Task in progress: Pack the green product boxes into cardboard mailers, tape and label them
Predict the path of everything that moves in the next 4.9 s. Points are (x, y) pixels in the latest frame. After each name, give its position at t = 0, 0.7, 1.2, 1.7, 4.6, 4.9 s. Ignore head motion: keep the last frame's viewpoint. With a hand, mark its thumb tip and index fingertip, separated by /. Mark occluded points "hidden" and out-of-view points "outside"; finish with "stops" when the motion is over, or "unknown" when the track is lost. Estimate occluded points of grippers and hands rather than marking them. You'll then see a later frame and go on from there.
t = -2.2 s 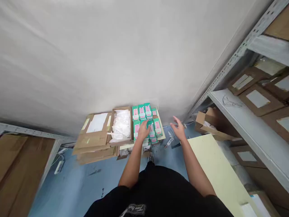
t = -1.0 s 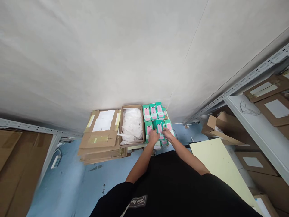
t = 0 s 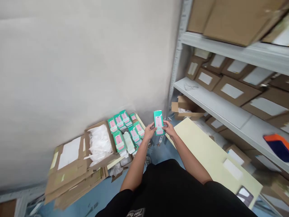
green product box: (158, 122) (210, 138) (204, 138) (201, 142) hidden (216, 131)
left hand: (158, 127)/(155, 121) (202, 141)/(202, 132) (197, 140)/(200, 137) (195, 146)/(198, 138) unknown
right hand: (162, 128)/(161, 121) (210, 144)/(210, 139) (202, 142)/(205, 141) (196, 148)/(203, 147) (226, 136)/(234, 140) (224, 132)/(232, 137)

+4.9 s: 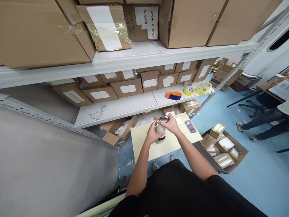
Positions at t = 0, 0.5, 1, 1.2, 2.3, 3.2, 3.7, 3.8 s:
white tumbler with lid: (161, 127) (156, 125) (160, 124) (161, 123) (159, 127) (161, 136) stops
left hand: (164, 133)/(156, 121) (158, 121)/(156, 116) (162, 119)/(152, 109) (161, 118)/(152, 109) (162, 122)/(159, 118) (162, 140)/(162, 132) (156, 136)/(154, 133) (158, 137)/(156, 133)
right hand: (160, 122)/(165, 118) (159, 136)/(160, 119) (159, 133)/(165, 116) (159, 133)/(166, 116) (162, 136)/(165, 121) (166, 136)/(166, 138) (164, 136)/(164, 136) (164, 136)/(164, 134)

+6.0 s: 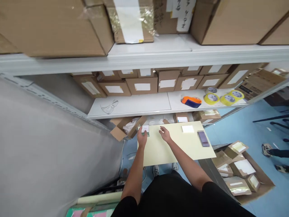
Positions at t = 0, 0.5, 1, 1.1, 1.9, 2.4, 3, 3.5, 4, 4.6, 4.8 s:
orange and blue tape dispenser: (191, 102) (191, 101) (185, 103) (183, 110) (192, 143) stops
left hand: (146, 130)/(143, 126) (175, 126)/(174, 121) (171, 148)/(168, 143) (170, 151)/(167, 146) (171, 161)/(169, 155) (147, 196)/(143, 184) outside outside unknown
right hand: (160, 130)/(159, 127) (196, 109)/(197, 101) (188, 108)/(188, 103) (188, 115)/(186, 110) (194, 147)/(191, 145) (169, 162)/(166, 152) outside/(121, 200) outside outside outside outside

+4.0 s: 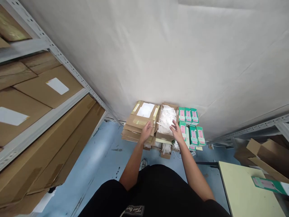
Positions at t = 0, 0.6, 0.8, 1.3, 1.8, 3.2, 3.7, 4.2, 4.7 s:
cardboard mailer with white label: (143, 116) (142, 114) (141, 114) (138, 107) (153, 104) outside (285, 199) outside outside
right hand: (170, 126)/(173, 119) (141, 128)/(145, 122) (139, 129)/(143, 122) (146, 120)/(152, 116) (163, 120)/(168, 114) outside (246, 206)/(256, 211) outside outside

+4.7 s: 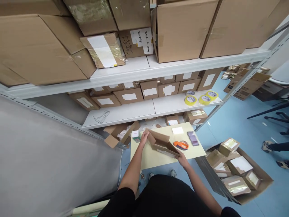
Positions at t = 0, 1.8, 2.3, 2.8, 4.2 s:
left hand: (148, 131)/(149, 129) (148, 141)/(149, 139) (151, 143)/(147, 137) (153, 142)/(148, 137) (158, 143)/(152, 140)

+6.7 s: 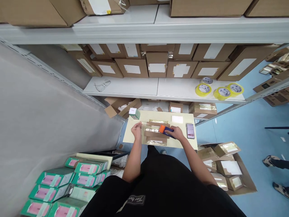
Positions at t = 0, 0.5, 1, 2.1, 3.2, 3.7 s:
orange and blue tape dispenser: (166, 131) (167, 131) (166, 130) (187, 135) (178, 134) (178, 134)
cardboard mailer with white label: (156, 133) (156, 133) hidden (157, 131) (157, 132) (157, 122)
right hand: (165, 131)/(170, 133) (166, 131)/(171, 133) (166, 131)/(171, 133) (184, 131)/(189, 135) (167, 131)/(167, 132) (170, 126)/(170, 126)

